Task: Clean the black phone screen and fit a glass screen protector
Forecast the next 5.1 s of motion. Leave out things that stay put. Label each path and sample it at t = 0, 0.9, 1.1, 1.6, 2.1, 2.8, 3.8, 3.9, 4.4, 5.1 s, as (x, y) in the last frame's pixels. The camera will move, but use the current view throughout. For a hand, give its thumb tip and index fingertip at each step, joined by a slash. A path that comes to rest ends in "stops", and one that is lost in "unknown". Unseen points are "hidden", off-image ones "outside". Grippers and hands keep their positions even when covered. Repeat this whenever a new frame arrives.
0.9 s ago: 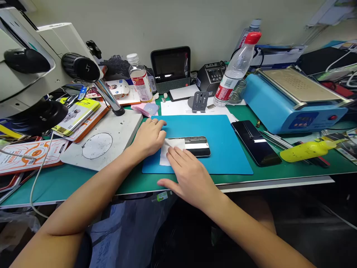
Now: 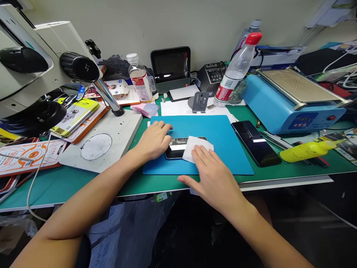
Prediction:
white cleaning wipe: (196, 148) (199, 146) (191, 140) (178, 140) (179, 149) (188, 150) (174, 148) (186, 150) (187, 138) (195, 149)
black-screen phone with silver edges: (186, 148) (186, 148) (186, 148) (186, 148) (186, 148) (193, 145) (190, 147) stops
left hand: (166, 134)/(171, 130) (163, 129)/(168, 123) (162, 128)/(168, 122) (161, 128)/(168, 122) (166, 129)/(169, 121) (181, 158)/(187, 143) (170, 124)/(174, 132) (175, 129)/(174, 138) (168, 126)/(174, 119) (170, 129)/(175, 130)
right hand: (178, 178)/(190, 151) (184, 168)/(194, 146) (168, 162)/(184, 141) (165, 159)/(173, 144) (170, 174)/(176, 151) (176, 188)/(182, 153) (158, 189)/(171, 150) (170, 187)/(182, 153) (164, 168)/(183, 139) (182, 175)/(190, 152)

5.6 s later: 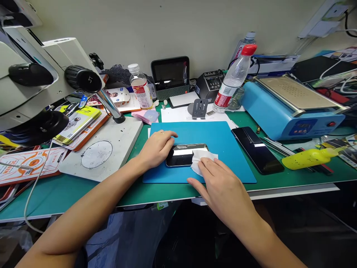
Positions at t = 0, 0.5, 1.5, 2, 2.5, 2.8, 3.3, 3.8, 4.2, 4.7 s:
white cleaning wipe: (202, 160) (181, 154) (171, 151) (198, 158) (174, 145) (177, 158) (197, 148) (171, 152) (197, 158) (199, 145)
left hand: (173, 137)/(178, 138) (173, 136)/(178, 137) (167, 130)/(172, 128) (170, 131)/(173, 130) (160, 131)/(163, 117) (162, 132)/(166, 120) (165, 133)/(169, 122) stops
right hand: (189, 177)/(196, 161) (171, 173)/(178, 158) (156, 181)/(165, 153) (187, 188)/(192, 160) (157, 168)/(170, 145) (168, 186)/(171, 161) (184, 168)/(192, 149) (151, 184)/(161, 156) (188, 185)/(192, 160) (181, 165)/(193, 145)

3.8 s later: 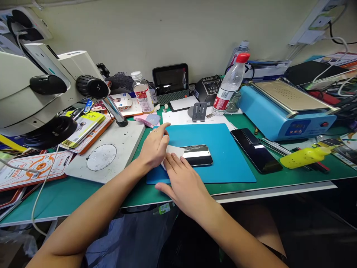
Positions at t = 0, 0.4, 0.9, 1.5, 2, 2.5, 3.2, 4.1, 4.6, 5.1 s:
white cleaning wipe: (173, 154) (197, 158) (199, 146) (175, 155) (201, 148) (176, 146) (178, 147) (178, 149) (171, 146) (189, 135)
right hand: (155, 184)/(163, 158) (190, 185)/(194, 161) (184, 166)/(194, 146) (160, 189)/(168, 160) (190, 170)/(199, 149) (155, 176)/(165, 148) (161, 168)/(170, 150) (170, 168)/(176, 155) (163, 161)/(170, 154) (194, 129)/(192, 135)

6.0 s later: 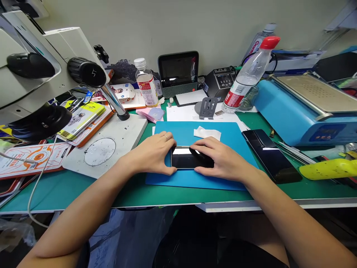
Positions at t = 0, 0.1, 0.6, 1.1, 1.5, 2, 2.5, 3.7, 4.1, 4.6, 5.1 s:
black-screen phone with silver edges: (192, 158) (193, 157) (197, 154) (179, 135) (182, 129) (192, 131) (192, 137) (198, 133) stops
left hand: (175, 168)/(175, 149) (176, 167)/(176, 148) (183, 164)/(180, 143) (189, 154)/(181, 121) (189, 154)/(181, 111) (193, 160)/(187, 114) (193, 162)/(191, 120) (198, 164)/(197, 129) (196, 163)/(197, 128) stops
right hand: (196, 167)/(189, 149) (197, 166)/(190, 147) (199, 163)/(194, 141) (185, 162)/(181, 130) (196, 137)/(185, 114) (198, 148)/(184, 114) (201, 138)/(184, 112) (200, 148)/(184, 112) (201, 149)/(185, 113) stops

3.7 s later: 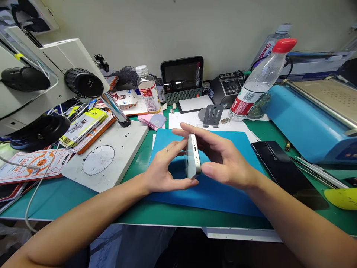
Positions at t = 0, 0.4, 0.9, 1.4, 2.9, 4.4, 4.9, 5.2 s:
right hand: (198, 168)/(181, 125) (200, 169)/(182, 126) (201, 170)/(182, 127) (202, 170)/(183, 126) (201, 171)/(184, 126) (204, 171)/(184, 126) (202, 171)/(183, 128) (200, 176)/(181, 128)

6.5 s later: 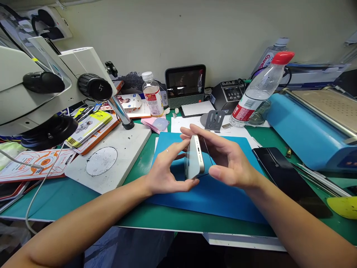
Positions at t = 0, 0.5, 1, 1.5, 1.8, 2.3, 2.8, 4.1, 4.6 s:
black-screen phone with silver edges: (195, 158) (193, 157) (194, 157) (191, 156) (192, 156) (190, 156) (188, 165) (202, 178) (198, 180)
clear glass screen protector: (206, 158) (206, 158) (207, 157) (204, 157) (203, 158) (199, 157) (223, 132) (200, 145) (194, 150)
left hand: (197, 182)/(195, 138) (197, 182)/(194, 139) (197, 181)/(195, 138) (195, 179)/(193, 137) (196, 180)/(192, 138) (195, 181)/(189, 139) (196, 188)/(182, 142) (195, 197)/(183, 168) (187, 158)/(174, 129)
right hand: (206, 172)/(192, 126) (208, 170)/(192, 126) (210, 168)/(193, 126) (209, 168)/(193, 126) (204, 168)/(192, 127) (195, 180)/(183, 135) (224, 138)/(225, 110) (206, 157)/(206, 133) (200, 159)/(201, 137)

